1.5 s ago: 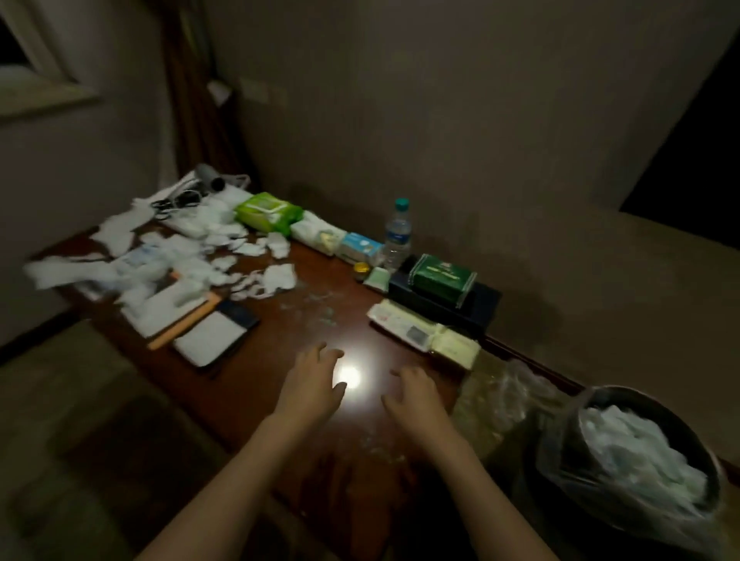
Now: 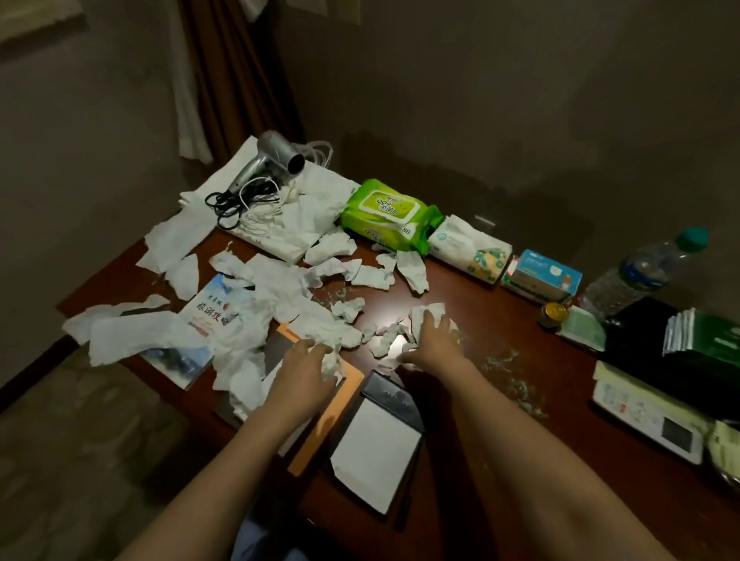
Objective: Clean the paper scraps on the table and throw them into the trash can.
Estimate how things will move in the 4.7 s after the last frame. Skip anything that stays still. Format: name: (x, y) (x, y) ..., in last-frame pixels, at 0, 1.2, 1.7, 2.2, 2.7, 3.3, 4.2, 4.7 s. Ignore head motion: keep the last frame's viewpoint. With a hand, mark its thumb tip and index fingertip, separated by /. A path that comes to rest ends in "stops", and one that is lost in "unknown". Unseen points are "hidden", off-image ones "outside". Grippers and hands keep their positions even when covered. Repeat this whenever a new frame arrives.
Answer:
crumpled white paper scraps: (425, 319) (361, 326) (382, 333) (386, 344) (379, 358) (341, 331) outside hidden
crumpled white paper scraps: (330, 347) (315, 327) (319, 342) (328, 320) (334, 330) (293, 280) outside outside
left hand: (334, 370)/(329, 342) (329, 363)/(327, 340) (325, 366)/(332, 360) (327, 327)/(331, 307) (326, 335)/(333, 318) (298, 290)/(303, 283) outside outside
right hand: (396, 358)/(427, 313) (357, 337)/(371, 327) (388, 340)/(385, 340) (392, 352)/(385, 354) (387, 368)/(376, 364) (348, 338)/(336, 333) outside outside

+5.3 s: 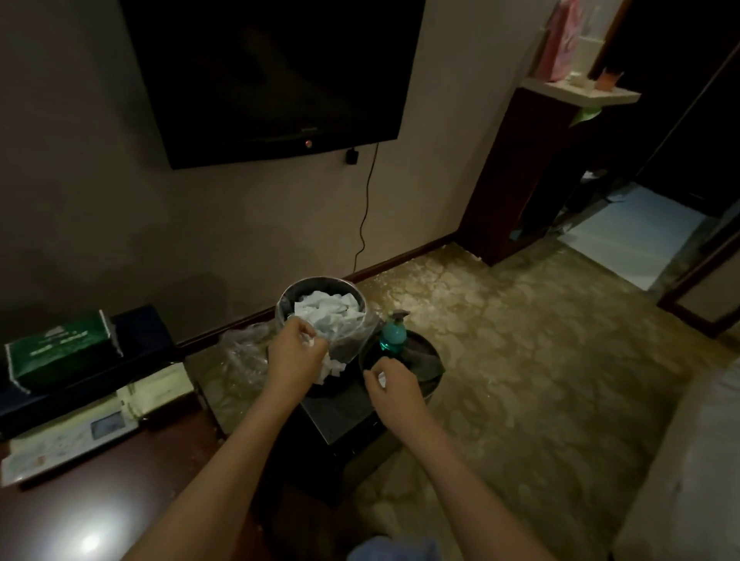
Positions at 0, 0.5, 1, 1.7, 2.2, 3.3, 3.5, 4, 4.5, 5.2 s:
crumpled white paper scraps: (382, 379) (370, 293) (359, 294) hidden hidden hidden hidden hidden hidden hidden
crumpled white paper scraps: (327, 364) (321, 272) (310, 305) hidden hidden hidden hidden hidden hidden hidden
left hand: (319, 338)/(315, 338) (325, 265)/(323, 268) (321, 306)/(314, 314) (302, 314)/(300, 317) (277, 326)/(271, 328) unknown
right hand: (365, 369)/(371, 381) (361, 292)/(360, 293) (355, 293)/(353, 290) (313, 329)/(309, 310) (294, 305)/(290, 288) outside unknown

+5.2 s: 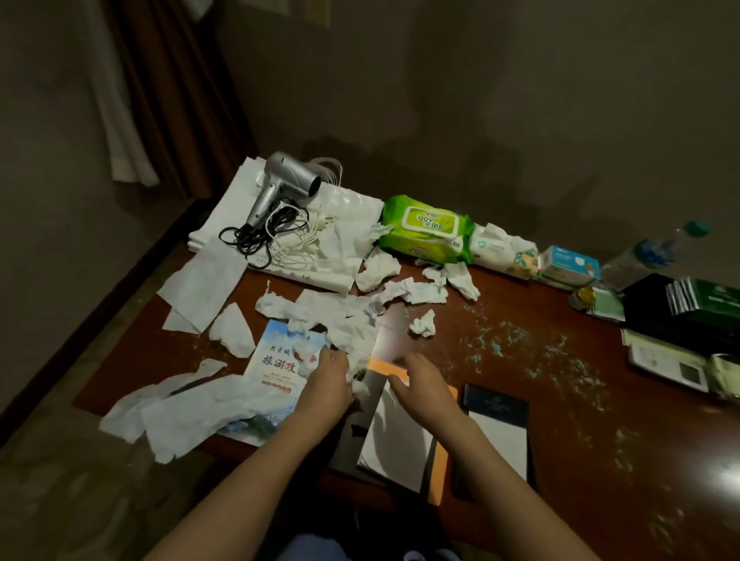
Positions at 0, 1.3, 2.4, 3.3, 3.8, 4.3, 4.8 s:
torn white tissue pieces: (345, 364) (415, 295) (483, 320) outside outside outside outside
small white tissue scraps: (461, 280) (460, 274) (537, 343) outside outside outside outside
left hand: (345, 376)/(344, 368) (427, 283)/(422, 292) (495, 320)/(483, 330) outside outside outside outside
right hand: (390, 371)/(392, 356) (459, 294)/(463, 269) (532, 329)/(541, 344) outside outside outside outside

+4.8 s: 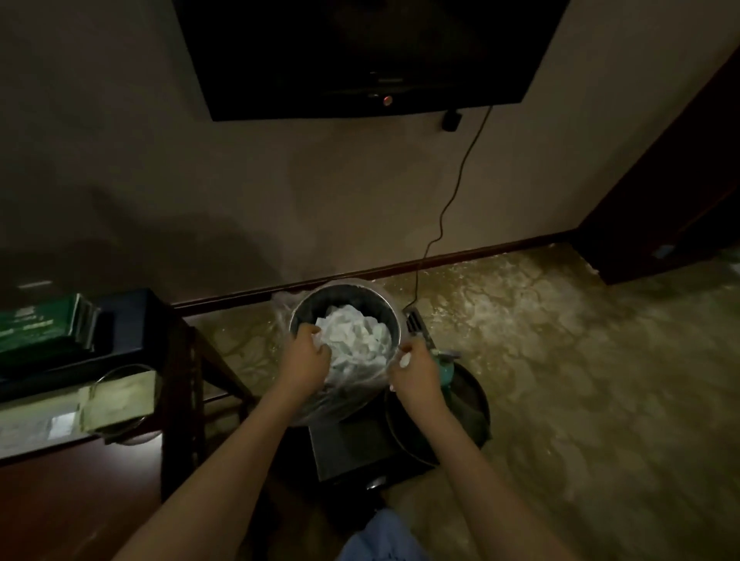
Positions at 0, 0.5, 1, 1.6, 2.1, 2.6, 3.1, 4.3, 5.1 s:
small white tissue scraps: (405, 360) (372, 319) hidden hidden hidden hidden hidden hidden hidden
left hand: (325, 345)/(317, 329) (337, 337)/(305, 318) (332, 334)/(323, 322) outside unknown
right hand: (394, 362)/(397, 349) (364, 321)/(373, 303) (355, 321)/(369, 301) outside outside outside outside outside outside

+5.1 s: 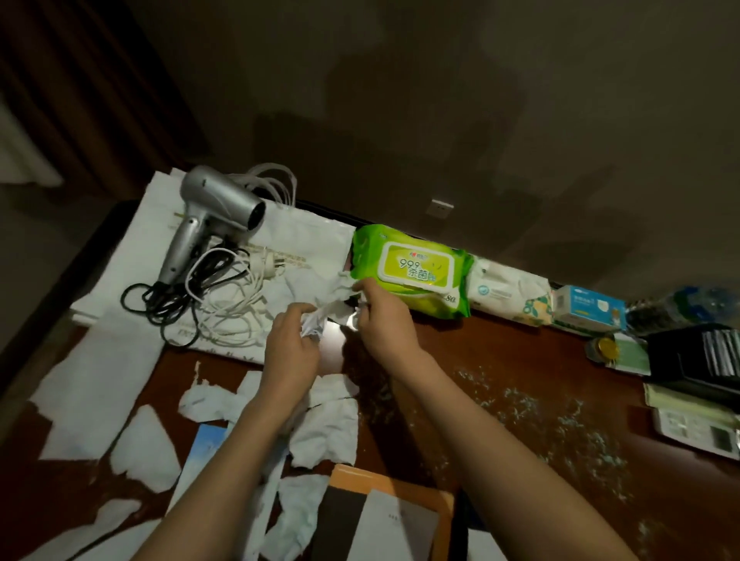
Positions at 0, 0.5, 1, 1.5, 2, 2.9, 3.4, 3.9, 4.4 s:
crumpled white tissue wad: (312, 323) (254, 333) (262, 338) (277, 335) (511, 451) outside outside outside outside
twisted white tissue scraps: (353, 298) (325, 305) (314, 297) (328, 302) (595, 462) outside outside outside outside
left hand: (301, 336)/(315, 314) (270, 322)/(250, 338) (272, 343)/(264, 345) (288, 335)/(293, 330) (523, 464)/(531, 462) outside outside outside outside
right hand: (362, 305)/(354, 285) (319, 313)/(334, 302) (315, 309)/(315, 275) (327, 314)/(345, 312) (562, 446)/(597, 482) outside outside outside outside

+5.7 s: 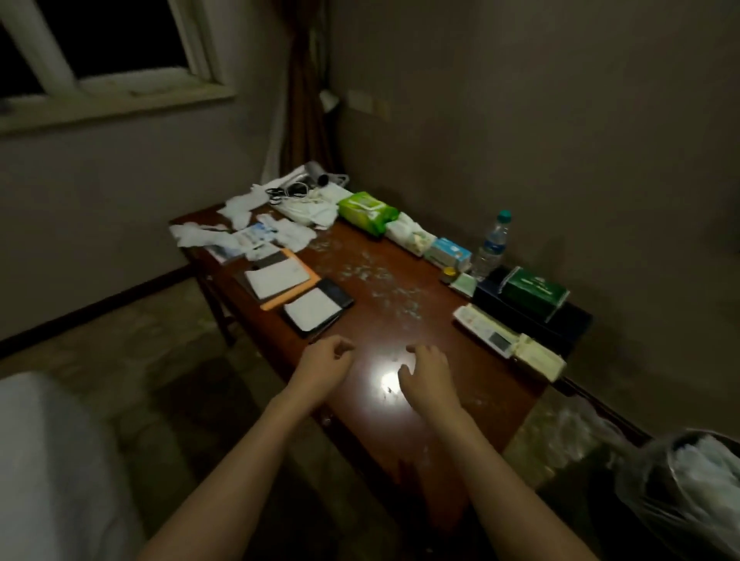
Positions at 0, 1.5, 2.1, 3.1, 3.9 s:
long white tissue sheets: (202, 237) (176, 186) (192, 194) (219, 182) (222, 153)
ragged white tissue pieces: hidden (257, 215) (240, 225) (270, 222) (266, 208)
left hand: (349, 348)/(355, 340) (217, 218)/(217, 212) (213, 235)/(211, 224) (241, 205)/(245, 200) (250, 181)/(252, 185)
right hand: (405, 364)/(407, 344) (251, 218)/(258, 215) (238, 222)/(246, 221) (267, 222)/(272, 225) (274, 206)/(272, 208)

